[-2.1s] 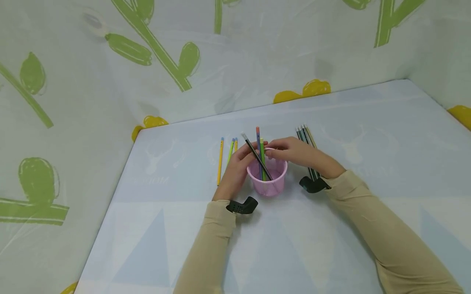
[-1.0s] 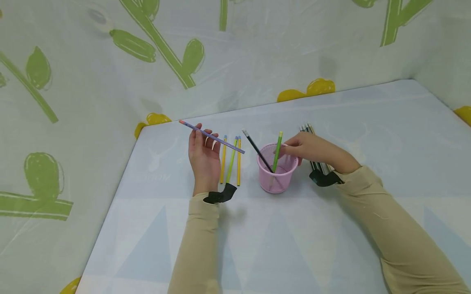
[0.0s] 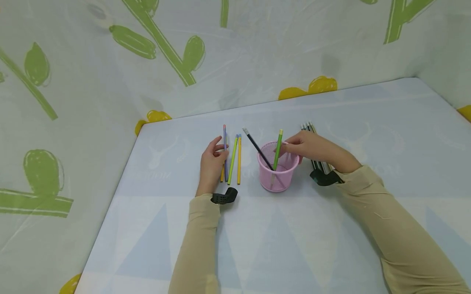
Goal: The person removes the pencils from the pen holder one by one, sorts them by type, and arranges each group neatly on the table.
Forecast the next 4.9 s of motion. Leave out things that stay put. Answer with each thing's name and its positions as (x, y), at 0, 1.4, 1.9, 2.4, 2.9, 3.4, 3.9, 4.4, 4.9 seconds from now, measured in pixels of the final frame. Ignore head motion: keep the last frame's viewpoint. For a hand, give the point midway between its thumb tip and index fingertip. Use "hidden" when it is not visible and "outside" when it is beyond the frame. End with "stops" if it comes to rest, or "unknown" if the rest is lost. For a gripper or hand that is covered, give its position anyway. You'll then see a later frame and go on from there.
left hand: (223, 143) (237, 141) (259, 150) (264, 154) stops
right hand: (279, 152) (274, 152) (276, 151) (274, 140) (274, 134) (263, 152) (260, 162) (265, 168) (266, 171)

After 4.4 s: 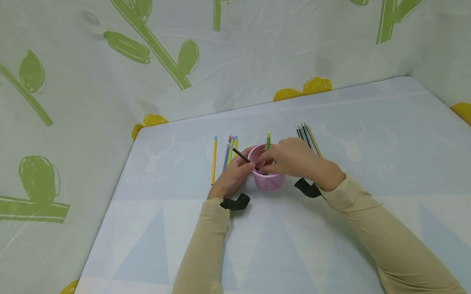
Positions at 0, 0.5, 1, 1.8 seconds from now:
black striped pencil: (247, 160) (248, 159) (259, 151) (279, 119)
right hand: (259, 169) (261, 172) (259, 168) (274, 123)

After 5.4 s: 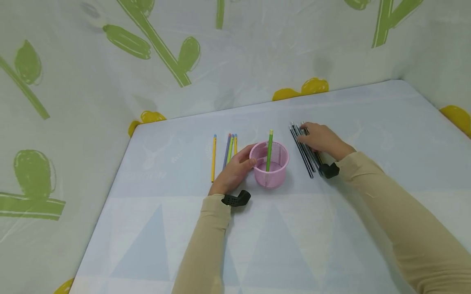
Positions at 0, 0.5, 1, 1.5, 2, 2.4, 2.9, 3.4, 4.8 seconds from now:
green pen: (269, 152) (269, 152) (269, 152) (269, 152) (269, 152) (269, 152) (269, 152) (252, 148) (244, 160)
left hand: (260, 152) (261, 152) (260, 153) (259, 153) (260, 152) (266, 146) (266, 147) (249, 138) (236, 140)
right hand: (299, 133) (299, 132) (290, 138) (273, 159) (272, 164) stops

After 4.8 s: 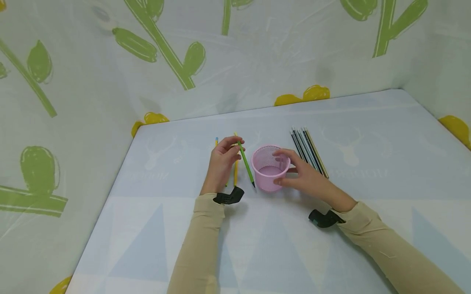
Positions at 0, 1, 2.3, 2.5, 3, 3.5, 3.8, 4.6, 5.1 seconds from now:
green pen: (246, 163) (246, 167) (250, 170) stops
left hand: (239, 142) (243, 147) (249, 151) stops

